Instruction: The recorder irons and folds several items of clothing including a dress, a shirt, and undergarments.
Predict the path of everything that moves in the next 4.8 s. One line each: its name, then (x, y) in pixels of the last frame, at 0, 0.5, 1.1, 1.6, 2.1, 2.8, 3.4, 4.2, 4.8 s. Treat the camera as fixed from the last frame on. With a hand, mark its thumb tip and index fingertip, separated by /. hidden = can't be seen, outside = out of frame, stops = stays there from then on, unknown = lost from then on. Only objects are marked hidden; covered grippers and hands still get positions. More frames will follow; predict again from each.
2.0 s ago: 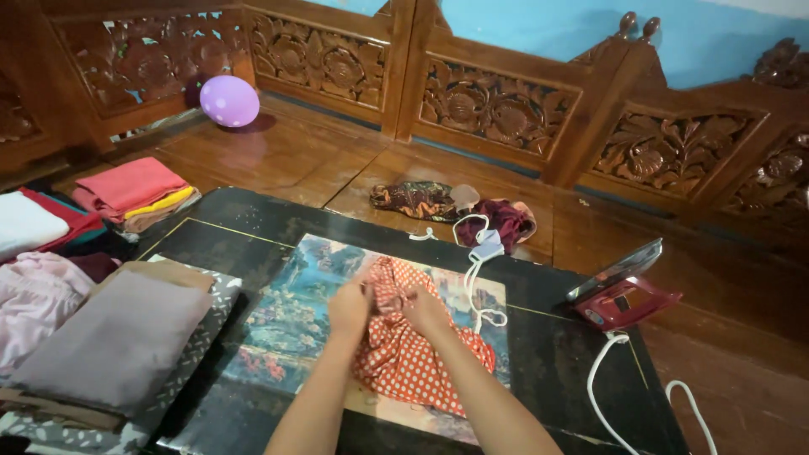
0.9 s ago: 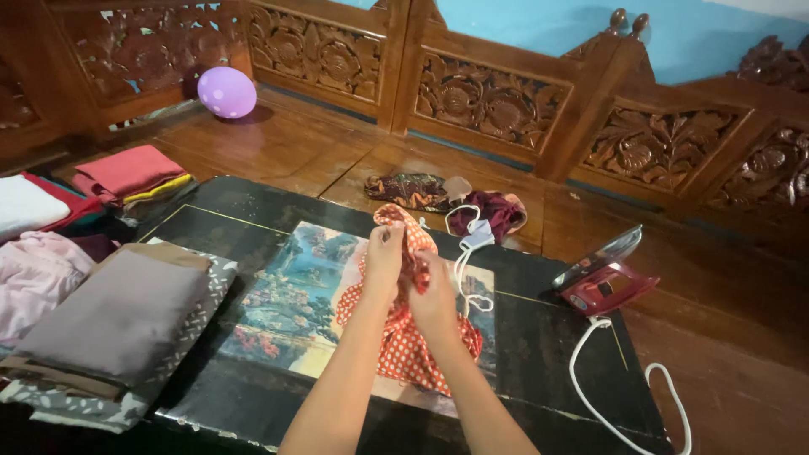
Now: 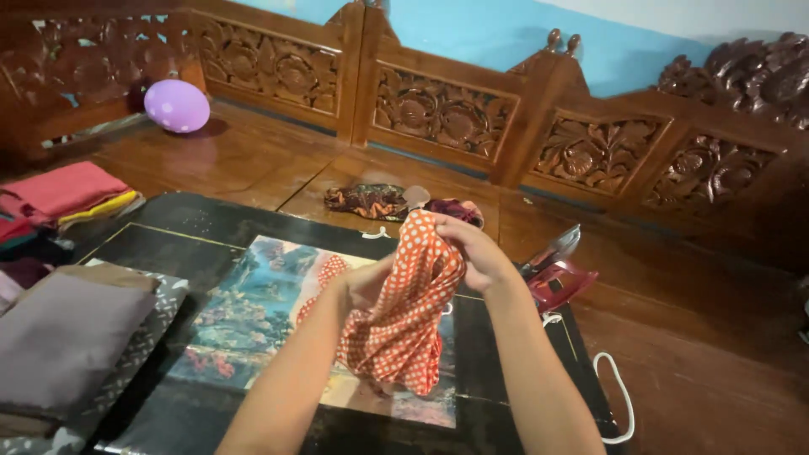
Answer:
orange polka-dot garment: (402, 310) (420, 187) (387, 220) (459, 137) (377, 352) (370, 355) (352, 362) stops
red clothes iron: (556, 272) (556, 272) (556, 272) (556, 272) (556, 272) (526, 267) (446, 294) (540, 352) (562, 375)
left hand: (411, 252)/(435, 272) (380, 58)/(375, 33) (252, 52)/(243, 29) outside (132, 337)/(150, 327) (189, 376)/(187, 360) (385, 321)/(368, 294) (421, 333)/(406, 308) (450, 369)/(433, 332)
right hand: (440, 229)/(420, 216) (486, 232)/(483, 203) (506, 228)/(506, 220) (630, 121)/(624, 121) (485, 378)/(483, 371) (519, 254)/(537, 237) (428, 279)/(441, 266) (522, 322)/(540, 308) (539, 335)/(564, 327)

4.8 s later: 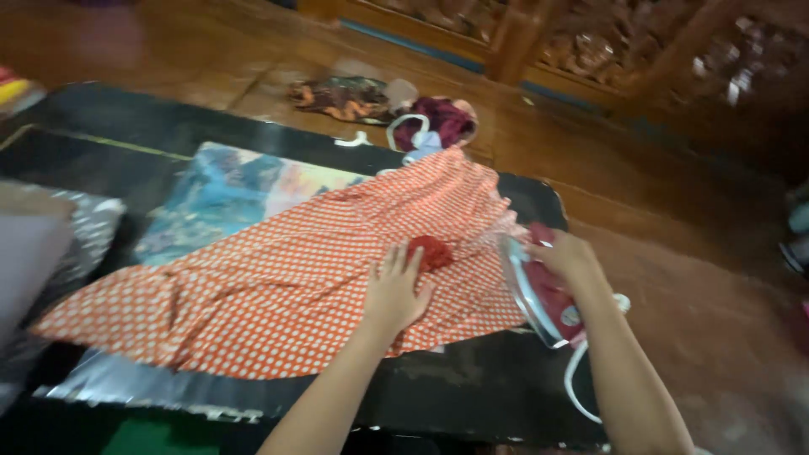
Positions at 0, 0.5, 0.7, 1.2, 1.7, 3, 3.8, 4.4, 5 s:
orange polka-dot garment: (335, 272) (335, 272) (335, 272) (335, 272) (335, 272) (364, 259) (326, 264) (297, 284) (439, 248)
red clothes iron: (544, 288) (359, 297) (341, 285) (582, 211) (591, 213) stops
left hand: (432, 284)/(415, 247) (272, 264)/(254, 236) (254, 282)/(228, 254) (270, 286)/(245, 254) (305, 345)/(297, 299) (187, 289)/(170, 273) (135, 281)/(110, 296) (120, 295)/(102, 303) (341, 271)/(324, 248)
right hand: (524, 249)/(550, 241) (323, 269)/(329, 242) (318, 266)/(340, 240) (600, 203)/(626, 208) (550, 262)/(572, 247) (427, 186)/(413, 177) (496, 225)/(491, 210) (311, 323)/(308, 259) (515, 211)/(519, 200)

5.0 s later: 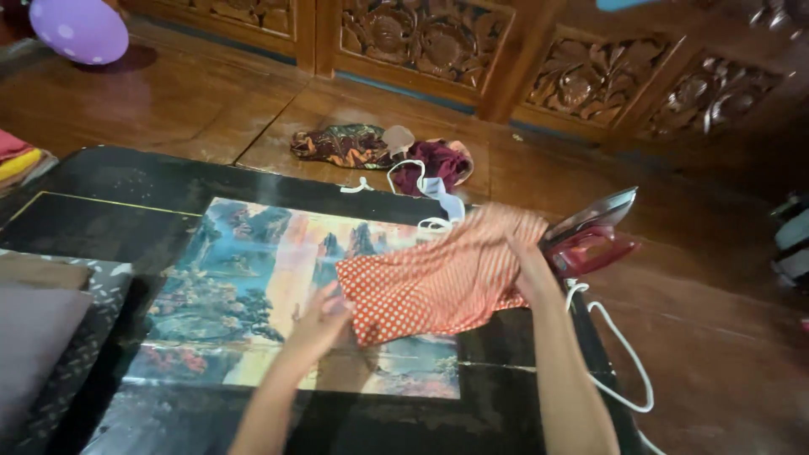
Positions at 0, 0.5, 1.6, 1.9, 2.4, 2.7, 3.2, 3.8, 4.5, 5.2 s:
orange polka-dot garment: (442, 281) (444, 284) (408, 316) (401, 312) outside outside outside stops
brown batik patterned garment: (341, 145) (341, 145) (341, 145) (341, 145) (341, 145) (341, 145) (341, 145) (336, 153) (368, 243) (357, 231)
pale blue face mask with white straps: (444, 198) (444, 198) (444, 198) (444, 198) (444, 198) (444, 198) (179, 164) (284, 159) stops
left hand: (348, 307)/(331, 285) (370, 285)/(343, 259) (370, 298)/(331, 280) (364, 289)/(361, 294) outside outside outside (47, 275)/(9, 267) (330, 236)/(319, 219) (213, 106)/(226, 119)
right hand: (512, 242)/(515, 231) (379, 334)/(374, 288) (453, 304)/(453, 301) (418, 318)/(448, 289) outside (66, 270)/(19, 256) (205, 209)/(194, 208) (317, 156)/(313, 150) (384, 170)/(388, 194) (501, 171)/(500, 188)

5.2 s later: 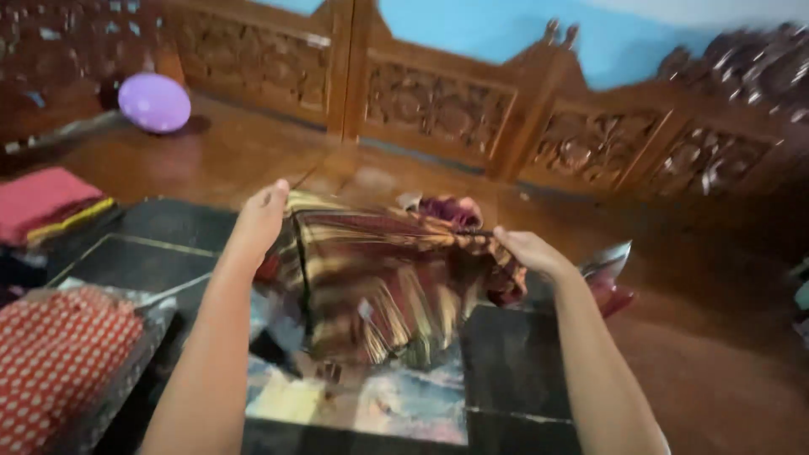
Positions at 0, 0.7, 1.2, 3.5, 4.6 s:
red clothes iron: (607, 284) (607, 284) (607, 284) (607, 284) (602, 304)
brown batik patterned garment: (379, 278) (357, 373) (366, 387) (433, 156) (398, 358)
left hand: (281, 182)/(287, 190) (289, 319)/(286, 336) (471, 397)/(462, 361) (232, 14)/(240, 13) (301, 360)/(268, 330)
right hand: (499, 228)/(500, 241) (501, 424)/(497, 432) (479, 395)/(481, 388) (629, 184)/(629, 187) (598, 291)/(617, 281)

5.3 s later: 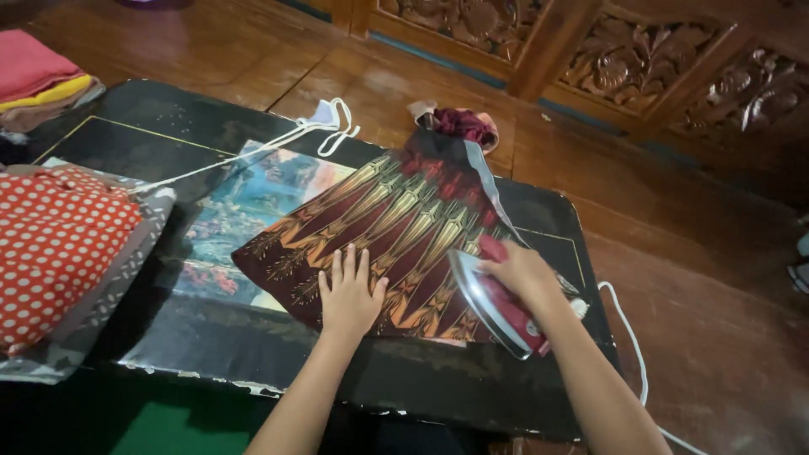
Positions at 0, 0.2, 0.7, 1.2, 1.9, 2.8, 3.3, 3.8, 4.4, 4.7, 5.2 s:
red clothes iron: (499, 301) (517, 299) (423, 275) (409, 227) (474, 182) (577, 207) stops
brown batik patterned garment: (398, 246) (398, 246) (398, 246) (398, 246) (398, 246) (392, 235) (361, 254) (333, 246) (336, 252) (335, 245) (343, 254)
left hand: (384, 280)/(362, 250) (379, 282)/(357, 252) (331, 282)/(307, 249) (302, 272)/(271, 241) (286, 271)/(256, 236) (286, 325)/(270, 301) (248, 352)/(241, 340) (222, 292)/(223, 285) (235, 228)/(221, 224) (219, 230)/(201, 224) (205, 240)/(187, 237)
right hand: (479, 266)/(499, 245) (500, 262)/(522, 252) (395, 244)/(412, 219) (387, 199)/(405, 183) (473, 147)/(489, 147) (545, 308)/(540, 300) (572, 312)/(568, 307) (417, 185)/(415, 167) (352, 200)/(336, 186) (453, 163)/(448, 157) (515, 257)/(498, 249)

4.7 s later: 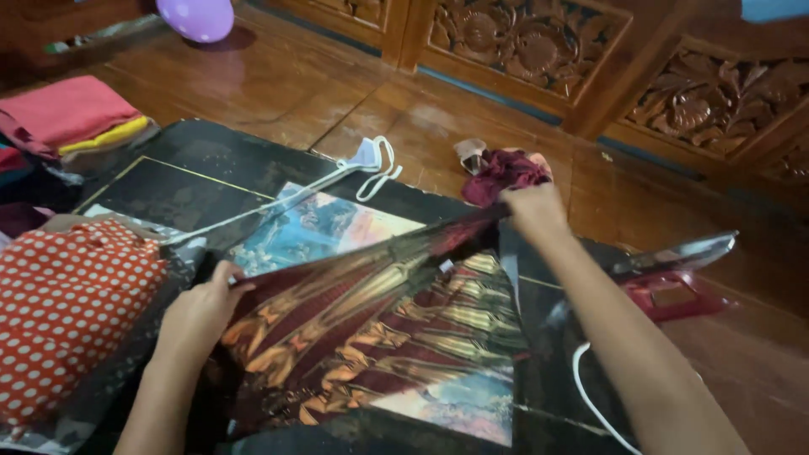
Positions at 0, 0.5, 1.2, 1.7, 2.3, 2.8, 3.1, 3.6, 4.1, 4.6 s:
brown batik patterned garment: (373, 322) (378, 333) (347, 328) (380, 340) (443, 315) (439, 320) (449, 340) (415, 331) outside (85, 271)
left hand: (250, 289)/(233, 280) (236, 298)/(219, 293) (198, 354)/(139, 355) (253, 325)/(263, 311) (349, 311)/(344, 290) (362, 283)/(350, 277) (418, 262)/(397, 237) (380, 304)/(374, 291) outside (358, 265)/(358, 239)
right hand: (513, 218)/(506, 210) (588, 343)/(566, 330) (429, 329)/(420, 317) (198, 436)/(207, 384) (525, 278)/(513, 263) (418, 393)/(418, 367) (513, 330)/(515, 311) (427, 325)/(439, 303) (70, 260)/(61, 235) (462, 199)/(469, 183)

